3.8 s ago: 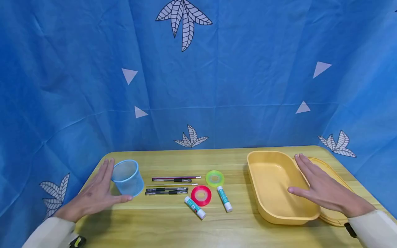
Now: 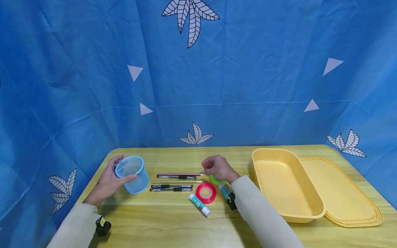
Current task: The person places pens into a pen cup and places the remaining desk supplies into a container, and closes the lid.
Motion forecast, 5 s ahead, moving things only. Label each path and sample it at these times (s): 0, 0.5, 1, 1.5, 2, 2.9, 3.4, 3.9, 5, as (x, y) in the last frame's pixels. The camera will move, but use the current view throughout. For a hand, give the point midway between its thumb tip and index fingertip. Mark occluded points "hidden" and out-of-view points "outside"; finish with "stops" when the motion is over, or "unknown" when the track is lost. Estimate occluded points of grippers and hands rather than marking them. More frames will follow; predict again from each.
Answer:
red pencil: (181, 175) (181, 175) (181, 175) (181, 176) (179, 169) (174, 155) (165, 150) (158, 151) (146, 161)
right hand: (204, 169) (203, 174) (201, 176) (201, 174) (198, 161) (194, 144) (187, 138) (177, 137) (158, 147)

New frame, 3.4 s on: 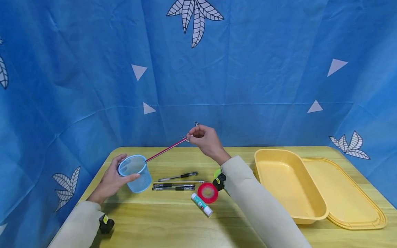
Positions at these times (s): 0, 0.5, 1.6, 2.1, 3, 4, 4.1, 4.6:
red pencil: (168, 149) (161, 150) (148, 160) (144, 165) stops
right hand: (190, 137) (180, 136) (161, 146) (158, 150) (186, 149) (196, 156) (196, 157) (196, 166)

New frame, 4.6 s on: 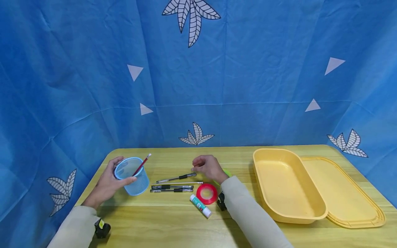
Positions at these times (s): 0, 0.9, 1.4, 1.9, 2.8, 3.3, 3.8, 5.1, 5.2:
black gel pen: (177, 178) (177, 177) (175, 179) (174, 172) (162, 159) (154, 157) (148, 159) (139, 165) (139, 165)
right hand: (194, 167) (193, 177) (191, 175) (187, 163) (179, 148) (172, 146) (162, 148) (151, 155) (153, 154)

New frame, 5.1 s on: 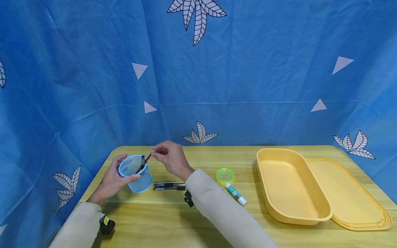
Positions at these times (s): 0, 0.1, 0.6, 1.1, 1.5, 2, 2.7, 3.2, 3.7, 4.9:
yellow pencil: (175, 182) (175, 182) (175, 182) (175, 182) (175, 182) (175, 182) (180, 183) (181, 183) (180, 182) (182, 165)
right hand: (155, 153) (157, 152) (171, 153) (181, 157) (189, 163) (196, 170) (201, 181) (202, 181) (203, 180) (197, 155)

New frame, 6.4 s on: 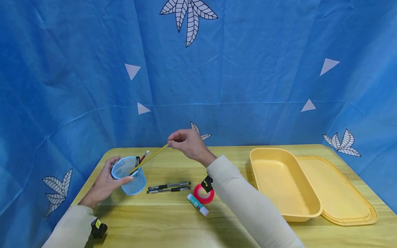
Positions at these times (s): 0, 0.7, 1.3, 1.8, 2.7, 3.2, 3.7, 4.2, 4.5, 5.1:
yellow pencil: (150, 158) (146, 160) (139, 164) stops
right hand: (170, 143) (160, 148) (153, 152) (164, 152) (181, 157) (185, 161) (186, 166) (187, 169) (186, 172) (187, 179)

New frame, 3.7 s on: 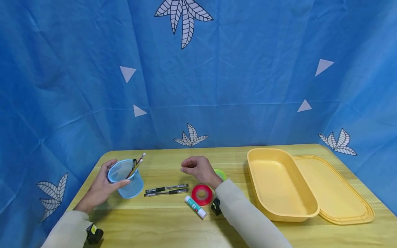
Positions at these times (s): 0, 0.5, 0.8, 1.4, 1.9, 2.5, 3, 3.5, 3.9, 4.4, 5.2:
black gel pen: (167, 188) (167, 188) (167, 188) (167, 188) (167, 188) (167, 181) (168, 175) (166, 169) (162, 166) (155, 163) (144, 158)
right hand: (183, 168) (184, 171) (183, 174) (185, 181) (186, 185) (184, 176) (181, 162) (182, 157) (179, 153) (173, 149) (161, 142)

